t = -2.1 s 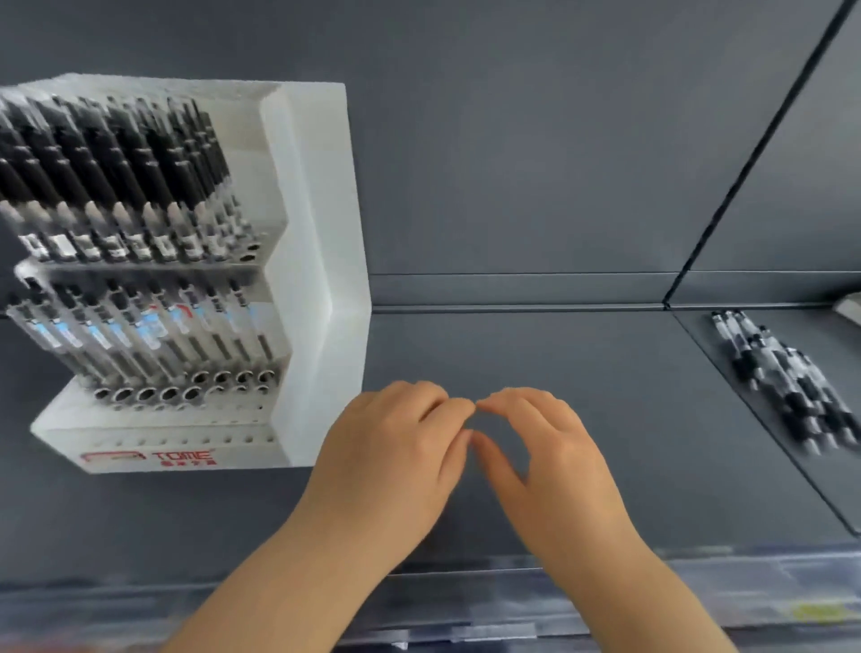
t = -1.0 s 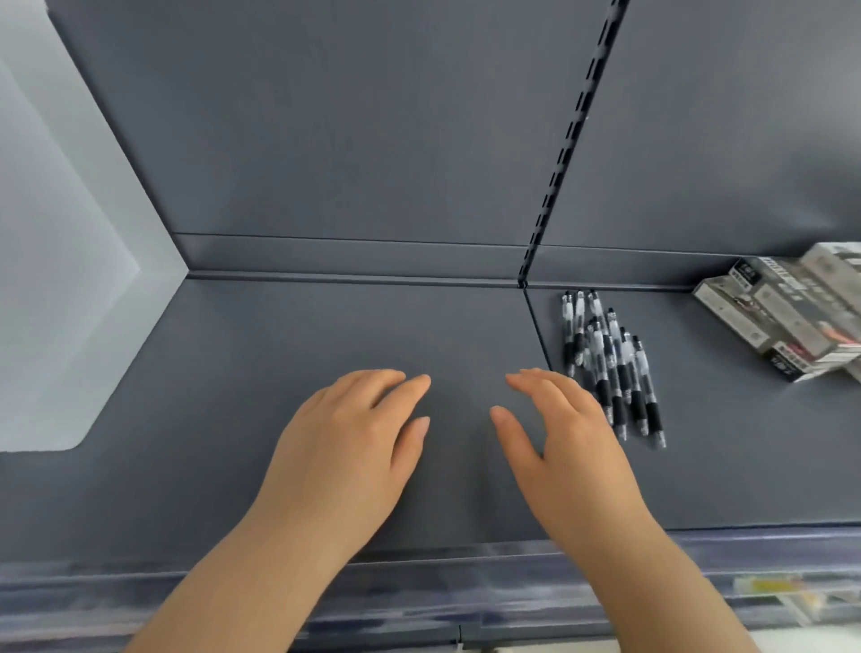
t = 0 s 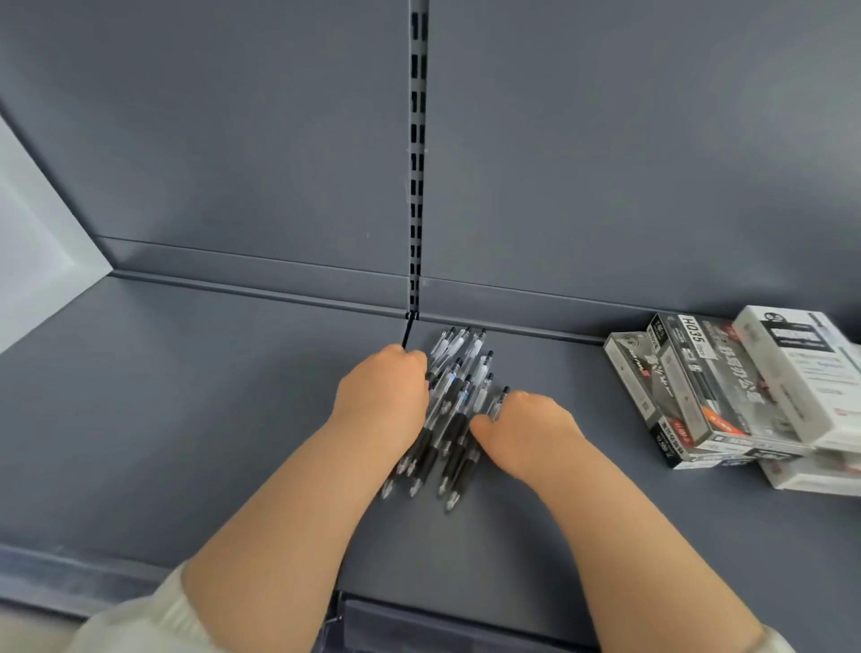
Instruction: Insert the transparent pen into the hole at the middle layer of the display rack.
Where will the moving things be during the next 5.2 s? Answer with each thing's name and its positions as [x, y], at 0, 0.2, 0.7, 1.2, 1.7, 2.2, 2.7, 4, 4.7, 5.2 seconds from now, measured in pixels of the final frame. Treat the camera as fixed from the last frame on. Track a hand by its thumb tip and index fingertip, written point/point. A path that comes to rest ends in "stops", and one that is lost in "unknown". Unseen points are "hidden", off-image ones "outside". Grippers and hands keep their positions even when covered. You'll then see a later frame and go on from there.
transparent pen with black grip: hidden hidden [432, 376] [382, 337] [123, 347] [12, 362] outside outside outside hidden
transparent pen with black grip: [475, 451] [476, 450] [485, 455] [430, 386] [185, 356] [80, 365] outside outside outside hidden
left hand: [418, 370]/[414, 372] [419, 375]/[410, 370] [409, 384]/[414, 382] [372, 379]/[384, 345] [135, 355]/[149, 354] [19, 334]/[41, 341] outside outside outside outside
right hand: [484, 415]/[509, 435] [483, 412]/[504, 436] [487, 413]/[507, 436] [428, 353]/[445, 386] [187, 327]/[195, 313] [80, 340]/[88, 343] outside outside outside outside

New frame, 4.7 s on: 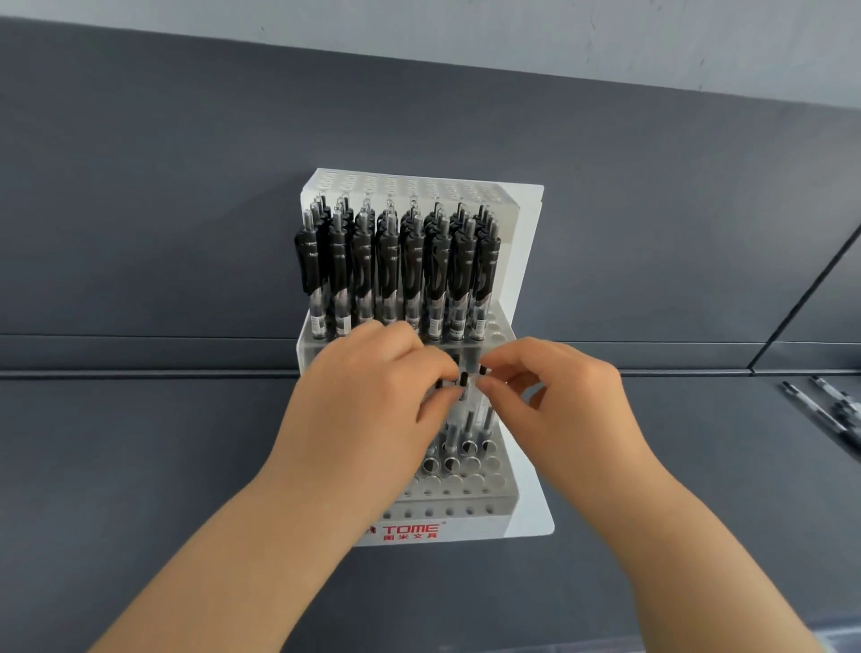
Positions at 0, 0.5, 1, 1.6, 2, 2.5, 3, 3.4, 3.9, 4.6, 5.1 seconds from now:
transparent pen with black grip: [818, 411] [818, 411] [818, 411] [818, 411] [818, 411] [818, 411] [819, 402] outside outside [859, 449] [860, 479]
left hand: [458, 389]/[450, 381] [629, 429]/[610, 424] outside/[843, 453] [820, 482]/[809, 446] [829, 476]/[822, 442] [860, 432]/[855, 428] [828, 424]/[809, 422] outside outside outside [849, 446]/outside
right hand: [479, 381]/[477, 366] [611, 416]/[603, 405] outside outside outside outside outside outside outside outside [844, 434]/outside

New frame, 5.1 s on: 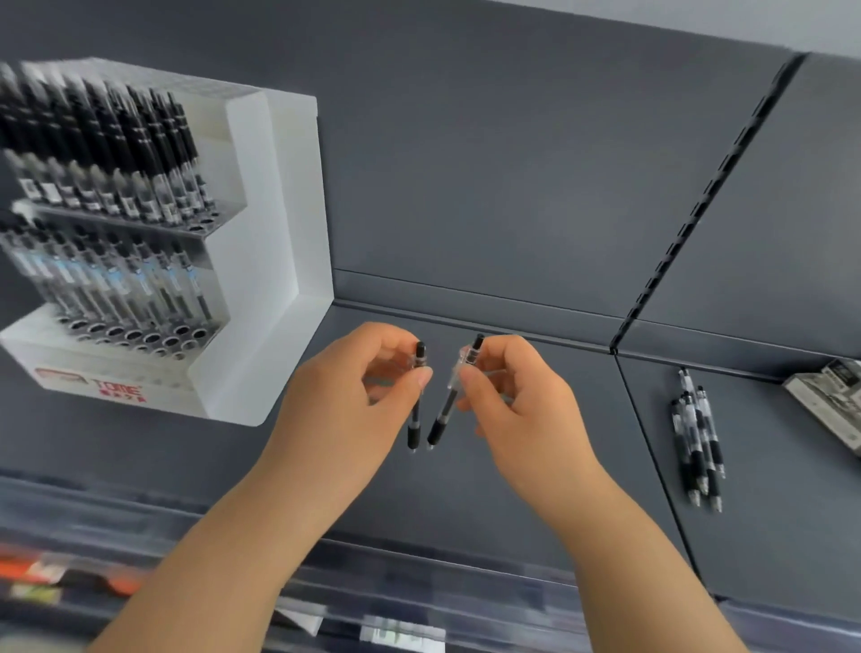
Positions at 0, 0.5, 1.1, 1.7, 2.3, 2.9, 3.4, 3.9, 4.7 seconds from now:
transparent pen with black grip: [417, 397] [286, 368] [36, 251] [94, 274] [106, 280] hidden hidden hidden hidden
transparent pen with black grip: [455, 392] [346, 372] [138, 271] [172, 285] [172, 299] [185, 291] [185, 291] hidden hidden
left hand: [432, 368]/[435, 355] [307, 348]/[300, 325] [63, 240]/[65, 210] [114, 253]/[125, 238] [121, 251]/[126, 243] [130, 294]/[135, 290] [312, 398]/[302, 388] [451, 467]/[448, 452] [637, 464]/[636, 448]
right hand: [459, 363]/[458, 366] [352, 345]/[346, 337] [150, 251]/[126, 243] [163, 261]/[163, 246] [169, 267]/[160, 249] [180, 310]/[185, 297] [336, 397]/[348, 384] [487, 473]/[493, 454] [715, 452]/[711, 447]

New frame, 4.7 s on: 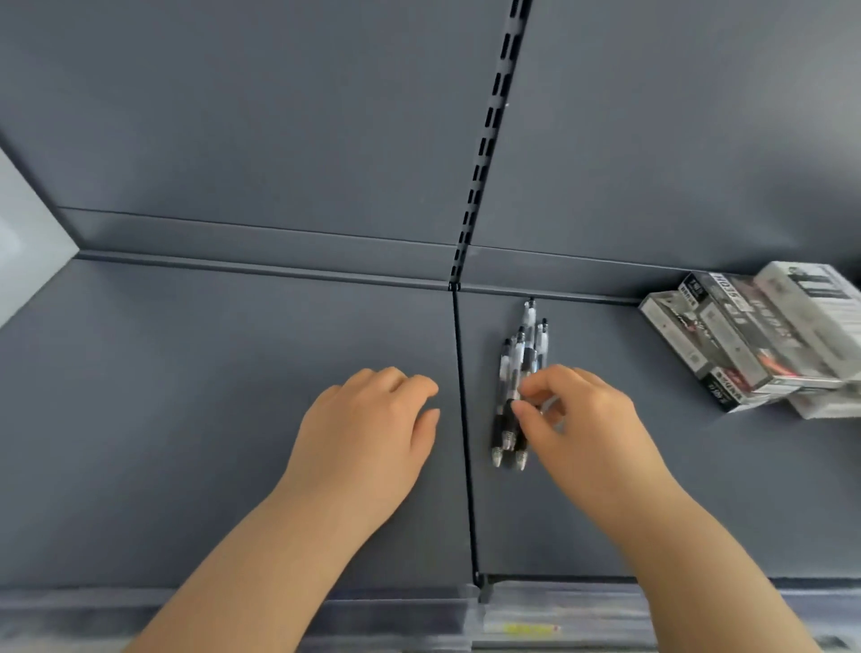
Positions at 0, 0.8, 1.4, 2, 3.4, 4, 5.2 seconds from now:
transparent pen with black grip: [502, 401] [514, 373] [483, 342] [458, 332] outside outside outside
transparent pen with black grip: [527, 347] [527, 347] [526, 341] [548, 323] outside hidden outside
left hand: [428, 426]/[429, 408] [511, 377]/[494, 389] [482, 354]/[470, 356] [474, 361]/[472, 330] outside unknown
right hand: [519, 401]/[516, 396] [547, 374]/[563, 390] [528, 326]/[546, 338] [528, 320]/[545, 295] outside outside outside

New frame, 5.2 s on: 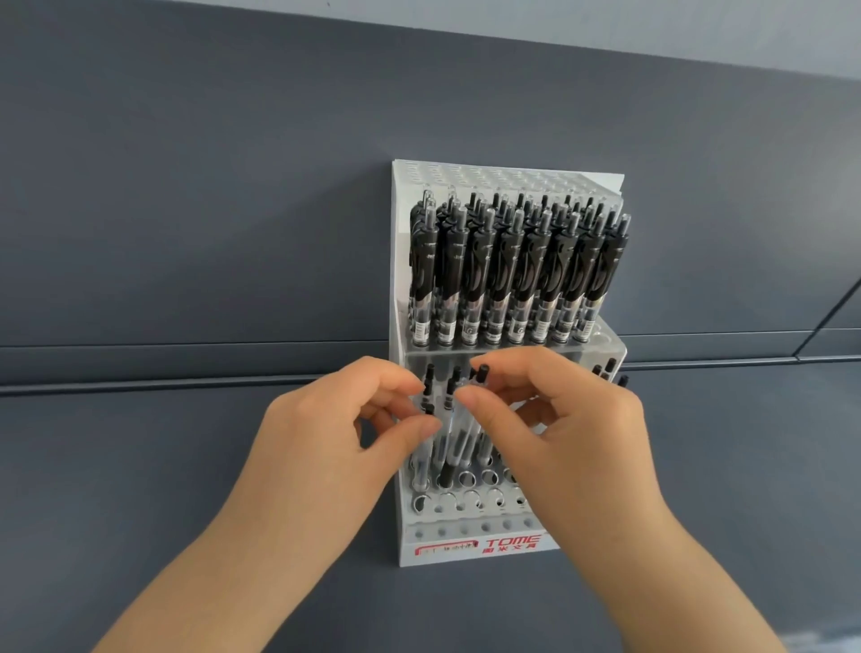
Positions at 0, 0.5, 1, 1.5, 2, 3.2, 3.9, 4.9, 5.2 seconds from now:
transparent pen with black grip: [463, 428] [451, 442] [447, 447] stops
left hand: [440, 430]/[434, 399] [420, 432]/[416, 407] [529, 443]/[514, 420] outside outside outside outside outside outside
right hand: [460, 393]/[463, 370] [453, 402]/[456, 377] [551, 441]/[552, 413] outside outside outside outside outside outside

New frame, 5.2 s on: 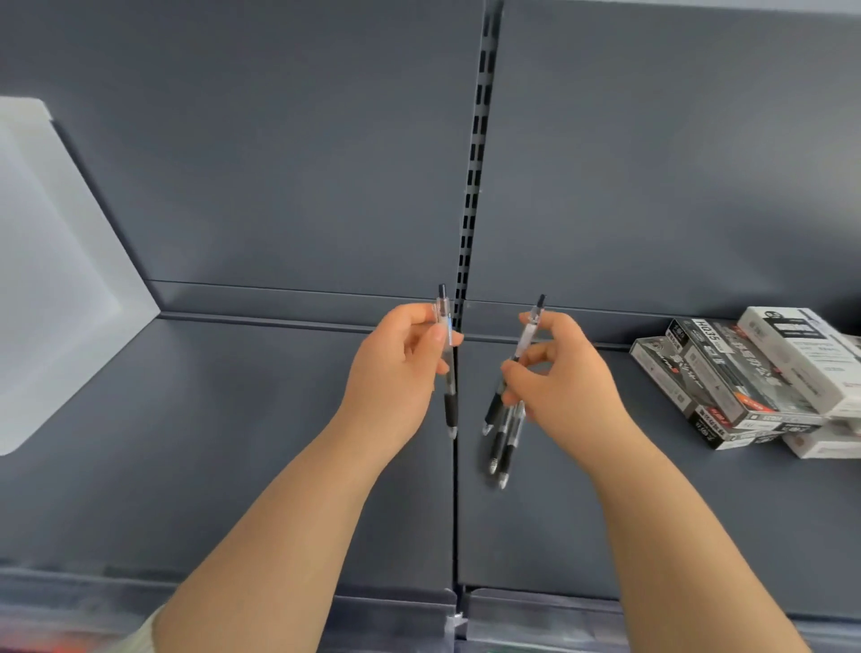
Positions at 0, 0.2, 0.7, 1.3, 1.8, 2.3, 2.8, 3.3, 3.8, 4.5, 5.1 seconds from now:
transparent pen with black grip: [448, 361] [374, 357] outside outside outside outside outside outside outside outside hidden
transparent pen with black grip: [515, 364] [445, 364] [122, 387] [39, 359] outside outside outside outside outside outside hidden
left hand: [439, 320]/[452, 311] [368, 320]/[380, 315] outside outside outside outside outside outside outside outside [112, 461]/[120, 416]
right hand: [506, 359]/[513, 321] [436, 353]/[441, 341] [96, 367]/[117, 349] [28, 321]/[17, 311] outside outside outside outside outside outside [160, 462]/[193, 426]

